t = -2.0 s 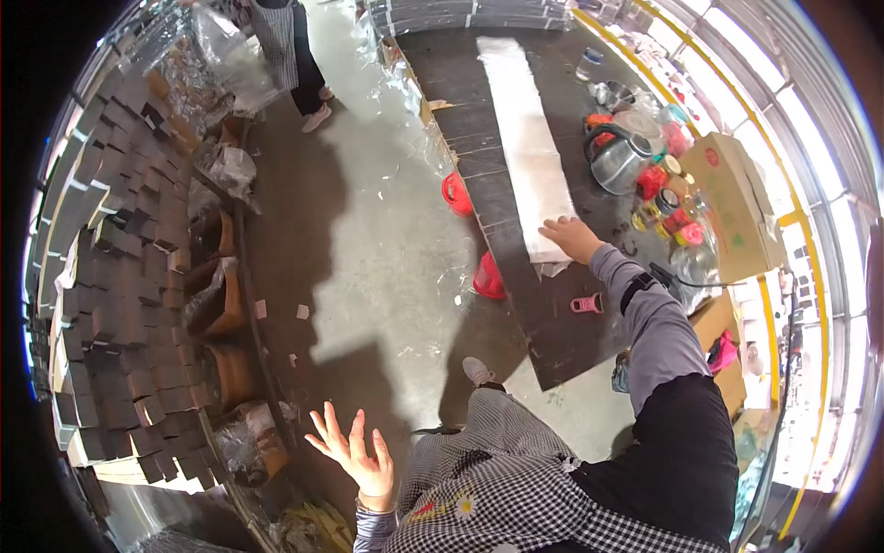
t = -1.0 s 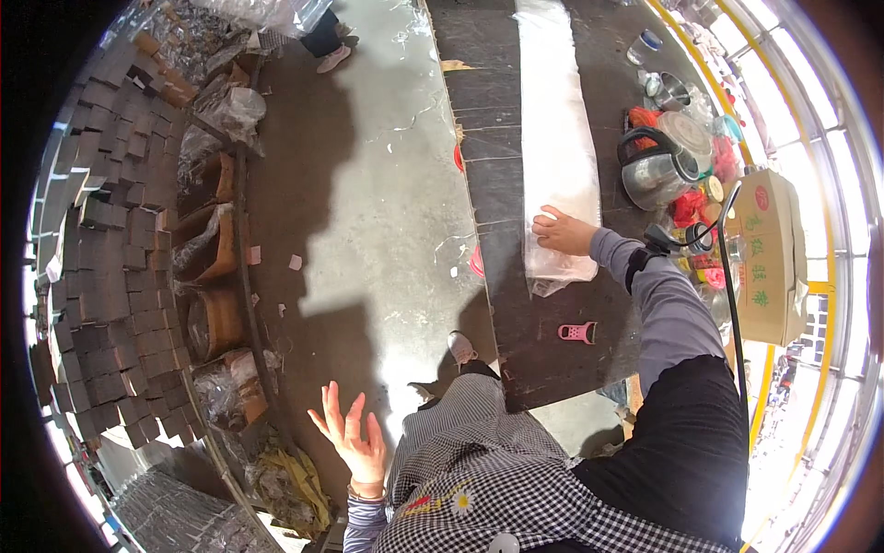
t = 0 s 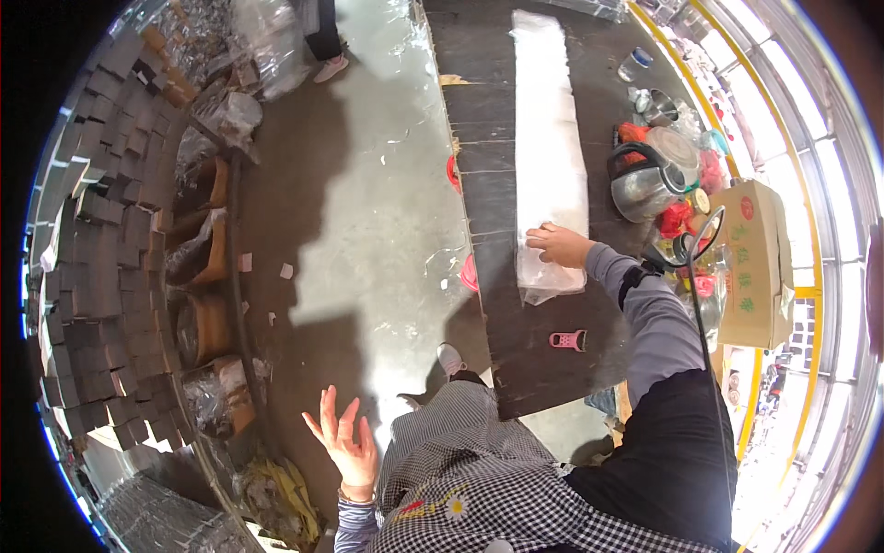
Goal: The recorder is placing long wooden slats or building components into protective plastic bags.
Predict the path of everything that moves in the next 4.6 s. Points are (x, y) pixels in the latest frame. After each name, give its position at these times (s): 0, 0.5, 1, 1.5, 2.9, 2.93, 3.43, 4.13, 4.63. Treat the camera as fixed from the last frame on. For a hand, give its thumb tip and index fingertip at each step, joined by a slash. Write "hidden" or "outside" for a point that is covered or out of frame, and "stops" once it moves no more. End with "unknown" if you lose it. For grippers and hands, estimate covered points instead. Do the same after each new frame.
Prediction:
bunch of clear plastic bags: (550, 155) (548, 157) (553, 157) (598, 150) (186, 439) (185, 442) (166, 486) (138, 487) (139, 511)
left hand: (362, 423)/(359, 403) (367, 416)/(365, 398) (372, 406)/(369, 387) (376, 408)/(376, 390) (185, 489)/(160, 474) (180, 490)/(162, 478) (154, 494)/(156, 484) (127, 511)/(131, 505) unknown
right hand: (548, 262)/(551, 260) (547, 259)/(543, 256) (553, 257)/(552, 257) (626, 135)/(623, 132) (165, 460)/(152, 454) (165, 464)/(152, 458) (151, 487)/(139, 475) unknown

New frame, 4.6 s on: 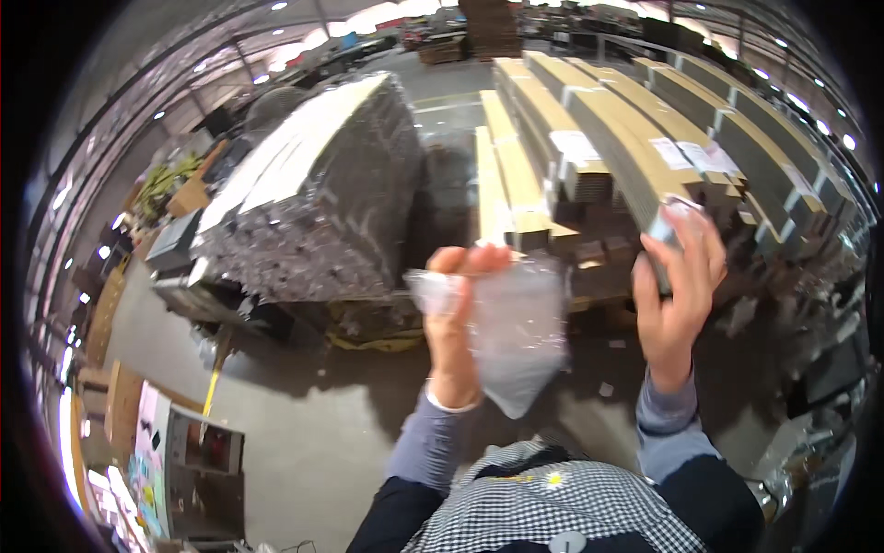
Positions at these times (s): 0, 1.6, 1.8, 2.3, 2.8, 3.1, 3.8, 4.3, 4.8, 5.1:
bunch of clear plastic bags: (508, 325) (633, 326) (623, 317) (638, 427) (586, 395) (578, 402) (560, 418) stops
long strapped bundle of brown slats: (610, 127) (603, 142) (574, 130) (577, 176) (544, 148) (533, 339) hidden hidden hidden hidden
left hand: (461, 282)/(459, 256) (648, 252)/(647, 253) (609, 216)/(614, 203) (579, 220)/(582, 213) (590, 342)/(591, 334) (551, 385)/(552, 366) (570, 401)/(572, 389) (575, 401)/(578, 391) (576, 404)/(579, 396) (579, 406)/(581, 399)
right hand: (637, 260)/(650, 238) (694, 240)/(689, 244) (677, 214)/(670, 208) (676, 223)/(662, 240) (629, 335)/(626, 327) (591, 372)/(587, 366) (573, 413)/(562, 402) stops

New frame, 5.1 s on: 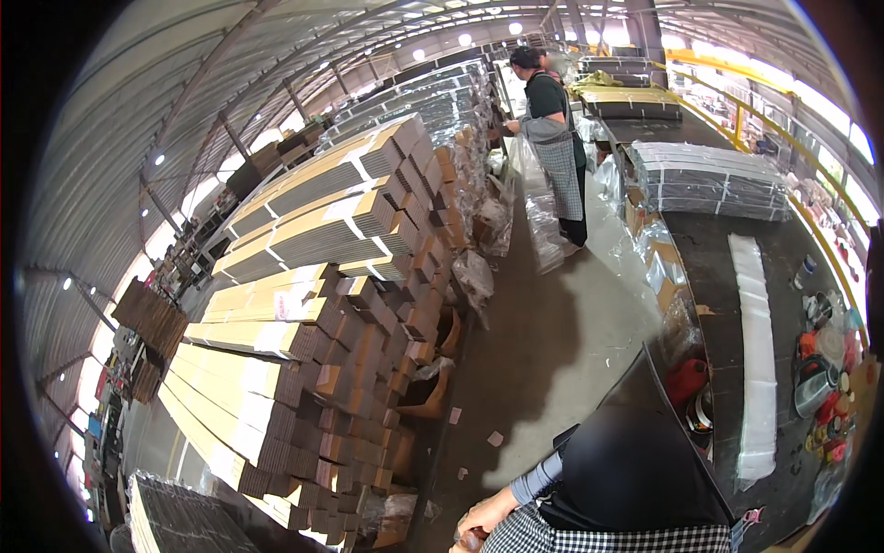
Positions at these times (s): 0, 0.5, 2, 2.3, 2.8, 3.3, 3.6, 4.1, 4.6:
bunch of clear plastic bags: (470, 541) (477, 529) hidden outside outside outside outside outside outside
long strapped bundle of brown slats: hidden hidden outside (275, 537) (262, 541) stops
long strapped bundle of brown slats: (243, 336) (243, 336) (243, 336) (243, 336) (243, 336) (243, 336) (243, 336) (184, 499) (182, 469)
right hand: (479, 530)/(459, 536) (483, 527)/(464, 534) outside outside outside outside (228, 503)/(208, 484) (284, 493)/(269, 479) (328, 542)/(325, 535)

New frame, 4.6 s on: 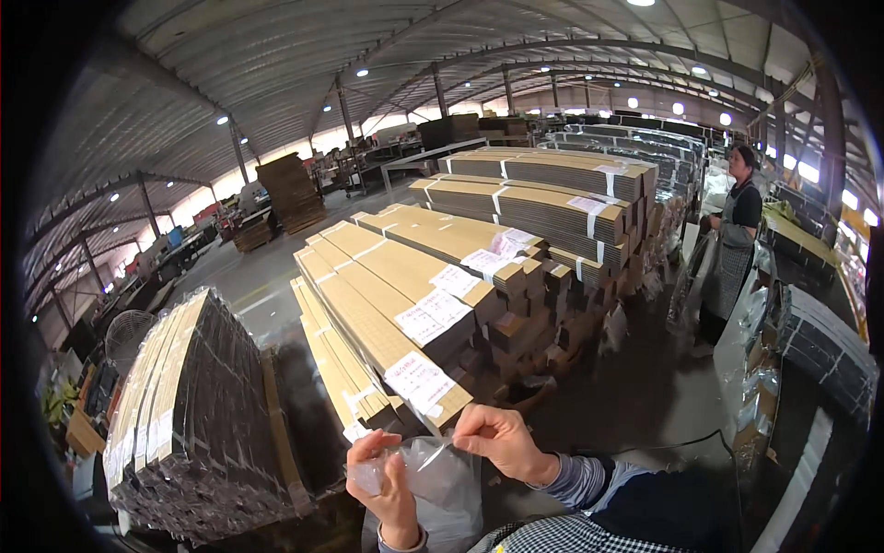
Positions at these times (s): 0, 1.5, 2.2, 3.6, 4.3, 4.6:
bunch of clear plastic bags: (435, 491) (452, 461) (426, 491) outside outside outside
long strapped bundle of brown slats: (355, 307) (374, 332) (369, 354) (417, 541) (288, 428) (282, 403)
left hand: (394, 452)/(379, 437) (412, 414)/(415, 418) (383, 425)/(387, 429) (411, 548)/outside outside outside
right hand: (452, 449)/(453, 441) (456, 378)/(454, 379) (432, 384)/(426, 395) (440, 533)/(428, 501) (338, 509)/(344, 492) (288, 430)/(295, 421)

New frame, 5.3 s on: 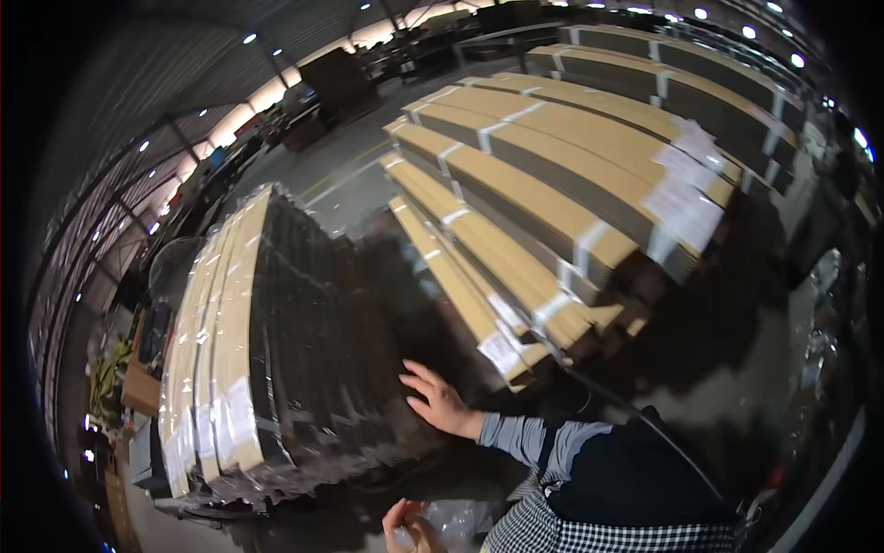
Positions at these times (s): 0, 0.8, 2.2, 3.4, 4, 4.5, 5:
bunch of clear plastic bags: (453, 523) (649, 516) (720, 448) (728, 435) (728, 441) (743, 446) (739, 433)
long strapped bundle of brown slats: (559, 155) (563, 165) (637, 200) stops
left hand: (413, 515)/(402, 501) (624, 502)/(603, 481) (708, 426)/(681, 400) (692, 424)/(687, 428) (692, 426)/(684, 429) (717, 422)/(710, 424) (729, 418)/(726, 406)
right hand: (413, 398)/(406, 376) (654, 261)/(649, 228) (725, 438)/(721, 415) (746, 398)/(742, 394) (742, 407)/(738, 405) (771, 402)/(758, 413) (769, 363)/(772, 353)

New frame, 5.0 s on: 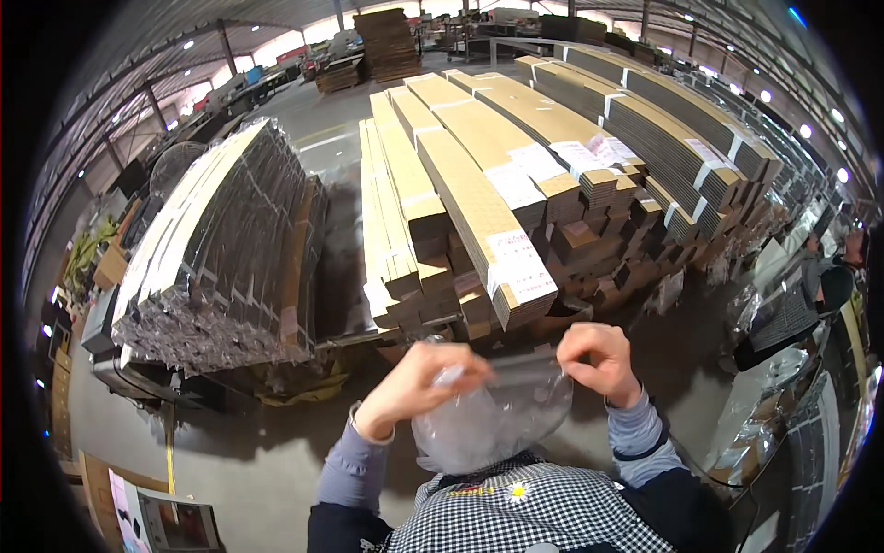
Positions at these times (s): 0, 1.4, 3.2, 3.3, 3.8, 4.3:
bunch of clear plastic bags: (490, 415) (490, 421) (307, 491) (327, 497) (301, 441) (278, 413)
long strapped bundle of brown slats: (459, 187) (450, 185) (325, 238) (323, 240) (304, 270) (287, 254)
left hand: (475, 387)/(480, 376) (472, 335)/(471, 346) (289, 464)/(291, 445) (312, 470)/(318, 457) (281, 427)/(284, 416) (266, 397)/(263, 382)
right hand: (562, 365)/(566, 355) (516, 328)/(513, 337) (366, 397)/(369, 365) (338, 338)/(341, 318) (307, 253)/(311, 257) (286, 285)/(288, 268)

